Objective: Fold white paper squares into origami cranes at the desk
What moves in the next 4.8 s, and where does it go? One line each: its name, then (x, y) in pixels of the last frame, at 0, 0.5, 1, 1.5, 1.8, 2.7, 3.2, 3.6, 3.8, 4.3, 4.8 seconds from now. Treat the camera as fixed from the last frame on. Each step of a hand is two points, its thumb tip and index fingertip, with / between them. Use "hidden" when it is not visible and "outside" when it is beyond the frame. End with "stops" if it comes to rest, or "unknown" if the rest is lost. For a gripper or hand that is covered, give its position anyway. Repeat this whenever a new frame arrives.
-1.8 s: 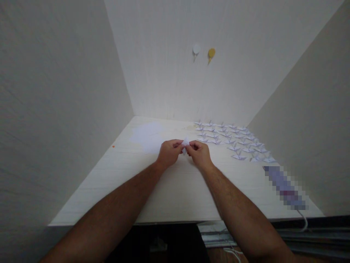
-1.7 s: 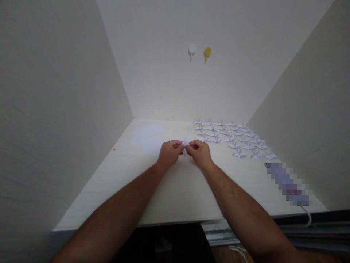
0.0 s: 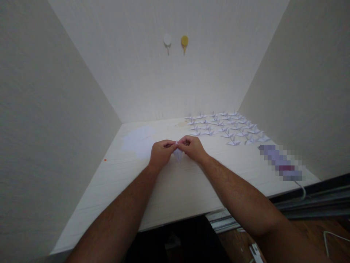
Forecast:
partly folded white origami paper: (178, 151) (180, 153) (180, 156) (178, 150) (176, 146) (177, 147) (177, 147) (176, 146) (177, 145) stops
left hand: (179, 145)/(178, 145) (179, 146)/(180, 146) (180, 148)/(181, 149) (179, 147)/(177, 146) (176, 143)/(173, 142) (176, 146)/(175, 142) (176, 146)/(175, 144) (175, 146)/(172, 144) (175, 145)/(172, 143) (176, 145)/(171, 139) (177, 145)/(173, 140)

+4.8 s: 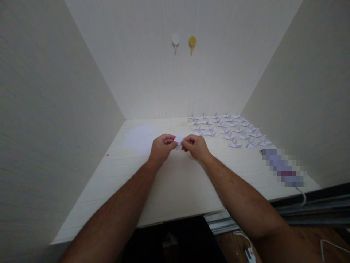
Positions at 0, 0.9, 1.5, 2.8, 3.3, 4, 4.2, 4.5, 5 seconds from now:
left hand: (179, 143)/(176, 139) (181, 145)/(178, 147) (181, 143)/(179, 147) (180, 141)/(177, 142) (180, 140)/(177, 142) (183, 146)/(181, 141) (184, 148)/(183, 141) (184, 147)/(183, 140) (183, 145)/(182, 138)

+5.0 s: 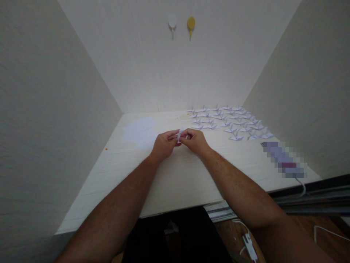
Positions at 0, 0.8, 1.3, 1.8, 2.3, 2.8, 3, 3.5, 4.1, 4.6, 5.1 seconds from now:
partly folded white origami paper: (179, 136) (180, 138) (180, 136) (179, 136) (179, 139) (176, 139) (178, 138) (177, 138) (167, 133) (162, 133) (167, 131)
left hand: (182, 139)/(181, 131) (179, 141)/(182, 131) (177, 142)/(179, 129) (177, 131)/(178, 132) (180, 135)/(179, 138) (177, 134)/(177, 134) (177, 134)/(178, 134) (175, 132)/(176, 134) (170, 132)/(170, 132) (165, 132)/(164, 128) (171, 133)/(167, 126)
right hand: (180, 139)/(181, 138) (184, 138)/(185, 139) (184, 133)/(186, 134) (182, 134)/(181, 136) (182, 136)/(179, 136) (181, 138)/(177, 136) (180, 137)/(178, 135) (180, 137)/(179, 136) (184, 127)/(179, 135) (186, 126)/(181, 134) (182, 131)/(182, 132)

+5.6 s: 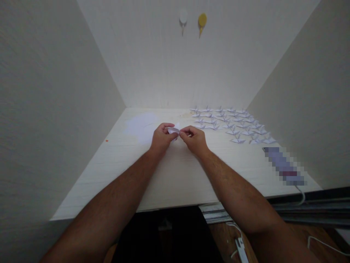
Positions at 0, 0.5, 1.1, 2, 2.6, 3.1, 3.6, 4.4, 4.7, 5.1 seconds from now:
partly folded white origami paper: (174, 131) (173, 132) (176, 134) (176, 132) (177, 133) (177, 134) (177, 133) (176, 138) (178, 133) (182, 130)
left hand: (180, 134)/(174, 127) (179, 132)/(175, 128) (179, 133)/(177, 132) (178, 131)/(176, 129) (178, 131)/(177, 129) (175, 129)/(178, 129) (179, 131)/(178, 129) (176, 129)/(172, 124) (173, 123)/(174, 124) (182, 132)/(180, 127)

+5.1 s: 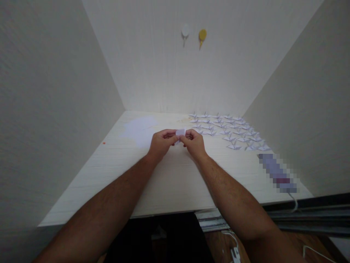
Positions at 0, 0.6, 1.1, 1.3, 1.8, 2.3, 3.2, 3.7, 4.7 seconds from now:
right hand: (180, 136)/(183, 137) (182, 135)/(185, 140) (184, 135)/(184, 133) (185, 136)/(184, 131) (184, 135)/(185, 133) (185, 134)/(185, 132) (187, 136)/(186, 134) (181, 137)/(183, 131) (183, 135)/(183, 137)

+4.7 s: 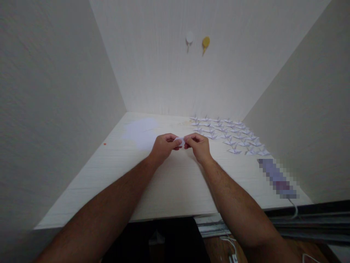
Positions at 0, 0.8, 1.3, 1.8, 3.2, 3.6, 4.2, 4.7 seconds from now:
partly folded white origami paper: (180, 142) (178, 138) (179, 140) (177, 139) (175, 142) (174, 140) (176, 142) (177, 143)
left hand: (184, 141)/(180, 142) (176, 138)/(174, 134) (180, 140)/(177, 136) (181, 141)/(177, 140) (180, 143)/(178, 144) (178, 138)/(177, 140) (179, 140)/(177, 142) (180, 142)/(178, 142)
right hand: (185, 138)/(185, 140) (184, 136)/(184, 133) (183, 139)/(182, 139) (184, 138)/(182, 135) (181, 142)/(177, 142) (182, 141)/(178, 139) (180, 141)/(182, 143) (180, 142)/(182, 144)

